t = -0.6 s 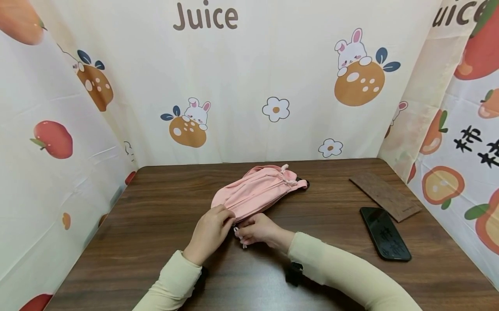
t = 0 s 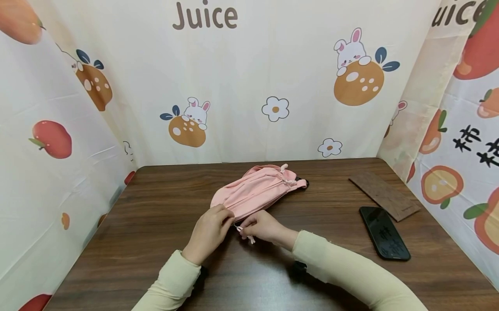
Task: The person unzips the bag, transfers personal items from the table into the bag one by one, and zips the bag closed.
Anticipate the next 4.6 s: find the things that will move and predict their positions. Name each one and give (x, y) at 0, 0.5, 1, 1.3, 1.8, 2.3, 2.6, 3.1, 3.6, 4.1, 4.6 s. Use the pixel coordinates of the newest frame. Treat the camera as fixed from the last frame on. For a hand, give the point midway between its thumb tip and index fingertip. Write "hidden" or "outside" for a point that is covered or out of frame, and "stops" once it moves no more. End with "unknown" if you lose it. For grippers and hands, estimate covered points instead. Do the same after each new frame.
left hand: (233, 221) (232, 222) (232, 224) (232, 224) (230, 225) (227, 226) (227, 227) (225, 228) (222, 228) stops
right hand: (241, 236) (251, 231) (254, 224) (257, 222) (262, 217) (270, 212) (274, 210) (284, 207) (294, 203) (304, 203) (306, 205)

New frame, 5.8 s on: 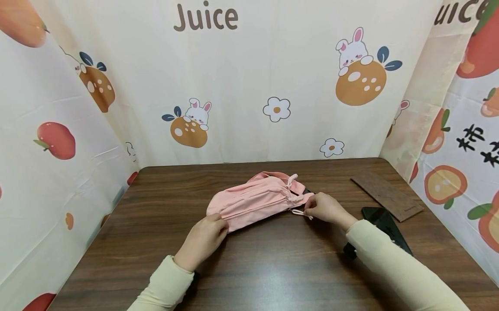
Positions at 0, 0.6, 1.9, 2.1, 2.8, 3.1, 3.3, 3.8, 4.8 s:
left hand: (225, 232) (258, 211) (297, 201) (297, 201) (294, 195) (292, 195) (289, 195) (284, 200) (278, 199)
right hand: (307, 214) (307, 198) (305, 197) (305, 197) (308, 195) (305, 195) (301, 195) (293, 200) (292, 202)

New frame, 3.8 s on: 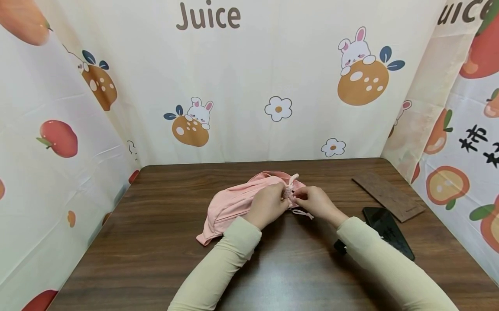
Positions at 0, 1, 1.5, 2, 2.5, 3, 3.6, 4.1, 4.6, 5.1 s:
left hand: (286, 199) (279, 199) (271, 198) (264, 204) (254, 207) (244, 211) (228, 216) (211, 219) (200, 221) (185, 228)

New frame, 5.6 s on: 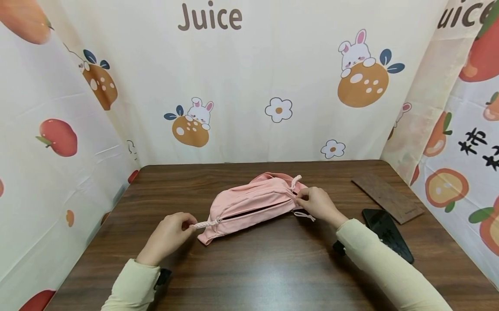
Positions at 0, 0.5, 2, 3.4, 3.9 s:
left hand: (194, 228) (203, 229) (237, 213) (241, 207) (241, 207)
right hand: (297, 203) (298, 204) (297, 203) (336, 173) (375, 170)

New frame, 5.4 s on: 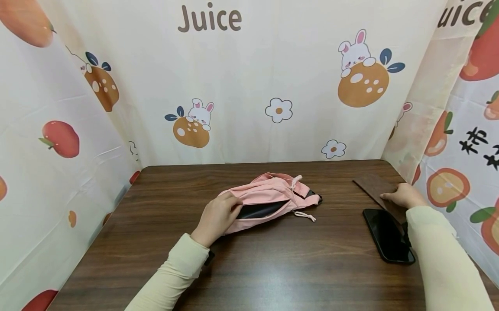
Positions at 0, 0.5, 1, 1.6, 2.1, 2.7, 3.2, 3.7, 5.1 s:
brown leather wallet: hidden (387, 196) (385, 191) (375, 179) (364, 168) (345, 190) (325, 211) (306, 235) (275, 218)

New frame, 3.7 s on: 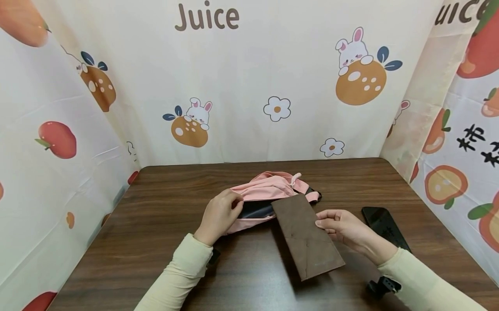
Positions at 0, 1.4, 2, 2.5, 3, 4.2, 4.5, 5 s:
brown leather wallet: (305, 234) (274, 217) (272, 220) (265, 218) (258, 212) hidden hidden hidden
right hand: (316, 223) (288, 210) (287, 221) (283, 221) (276, 212) (251, 206) (247, 207) (244, 209)

